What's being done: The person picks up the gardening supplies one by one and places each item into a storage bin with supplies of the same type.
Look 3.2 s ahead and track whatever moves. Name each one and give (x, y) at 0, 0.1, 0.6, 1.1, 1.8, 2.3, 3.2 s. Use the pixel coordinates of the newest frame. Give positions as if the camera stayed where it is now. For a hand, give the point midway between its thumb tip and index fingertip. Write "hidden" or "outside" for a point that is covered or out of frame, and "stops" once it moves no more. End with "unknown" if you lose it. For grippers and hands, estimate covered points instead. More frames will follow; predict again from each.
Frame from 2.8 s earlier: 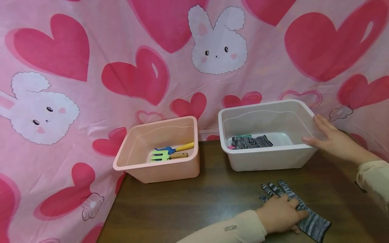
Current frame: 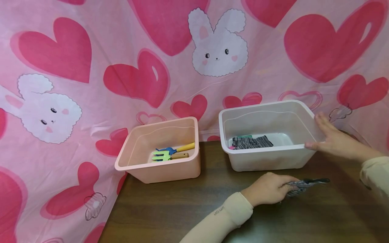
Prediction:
gray and black striped knit glove: (300, 186) (297, 181) (293, 166) (280, 134) (271, 109) (274, 113) (272, 142)
left hand: (303, 187) (300, 182) (293, 167) (277, 126) (267, 101) (272, 103) (258, 107)

